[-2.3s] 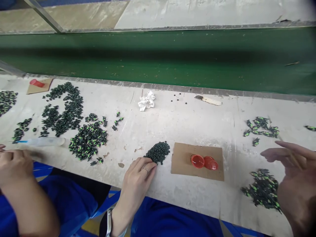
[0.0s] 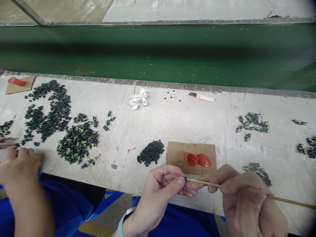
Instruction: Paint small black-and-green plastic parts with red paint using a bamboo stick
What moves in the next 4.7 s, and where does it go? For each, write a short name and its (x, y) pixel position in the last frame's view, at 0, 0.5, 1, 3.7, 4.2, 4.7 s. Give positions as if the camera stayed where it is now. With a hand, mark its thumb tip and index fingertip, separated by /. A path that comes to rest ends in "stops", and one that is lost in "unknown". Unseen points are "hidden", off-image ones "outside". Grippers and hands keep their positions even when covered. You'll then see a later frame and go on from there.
bamboo stick: (252, 192) (263, 202) (290, 186) hidden hidden hidden
tiny dark plastic piece: (185, 178) (186, 178) (175, 171) (212, 221) outside outside
black-and-green plastic part: hidden hidden hidden (220, 229) outside outside
left hand: (186, 177)/(185, 179) (187, 178)/(186, 180) (177, 171)/(175, 171) (212, 224)/outside unknown
right hand: (246, 183)/(222, 194) (240, 188)/(220, 194) (267, 177)/(258, 170) unknown

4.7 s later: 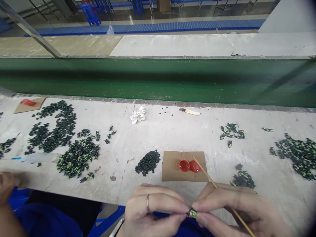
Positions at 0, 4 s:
black-and-green plastic part: (193, 213) (226, 144)
left hand: (187, 212)/(200, 216) (133, 179)/(144, 179)

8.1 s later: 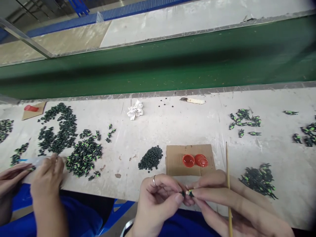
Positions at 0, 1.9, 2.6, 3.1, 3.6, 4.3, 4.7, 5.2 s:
bamboo stick: hidden hidden (256, 162) (222, 170) (216, 168) (232, 190) (235, 197) (239, 206)
left hand: (186, 197)/(181, 194) (139, 172)/(141, 173) (144, 172)/(149, 174) (143, 173)/(149, 175) (168, 177)/(173, 182) (176, 175)/(177, 180) stops

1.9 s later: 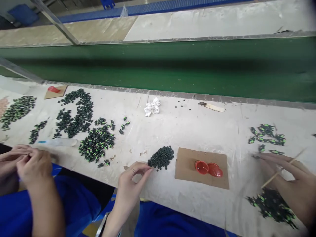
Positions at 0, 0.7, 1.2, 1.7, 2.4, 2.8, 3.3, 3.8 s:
bamboo stick: hidden (283, 184) (244, 185) (236, 181) (269, 211) (273, 219) (278, 230) outside
tiny dark plastic piece: hidden hidden hidden hidden (194, 184) (195, 185) (195, 183) (177, 171)
left hand: (150, 168)/(151, 170) (153, 170)/(158, 172) (152, 170)/(158, 173) (178, 179)/(183, 186) (195, 180)/(194, 185) (196, 183)/(196, 187) (197, 182)/(196, 185) (178, 171)/(177, 172)

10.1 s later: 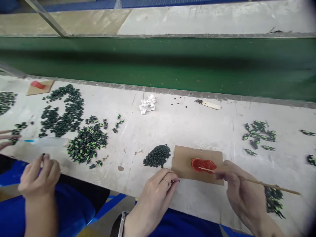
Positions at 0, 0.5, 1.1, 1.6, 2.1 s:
bamboo stick: (249, 180) (233, 178) (267, 201) (265, 206) (263, 211)
left hand: (174, 181)/(178, 183) (179, 174)/(183, 176) (194, 181)/(193, 186) (195, 184)/(195, 187) (196, 184)/(196, 187)
right hand: (229, 171)/(216, 177) (211, 170)/(207, 175) (245, 187)/(239, 192) unknown

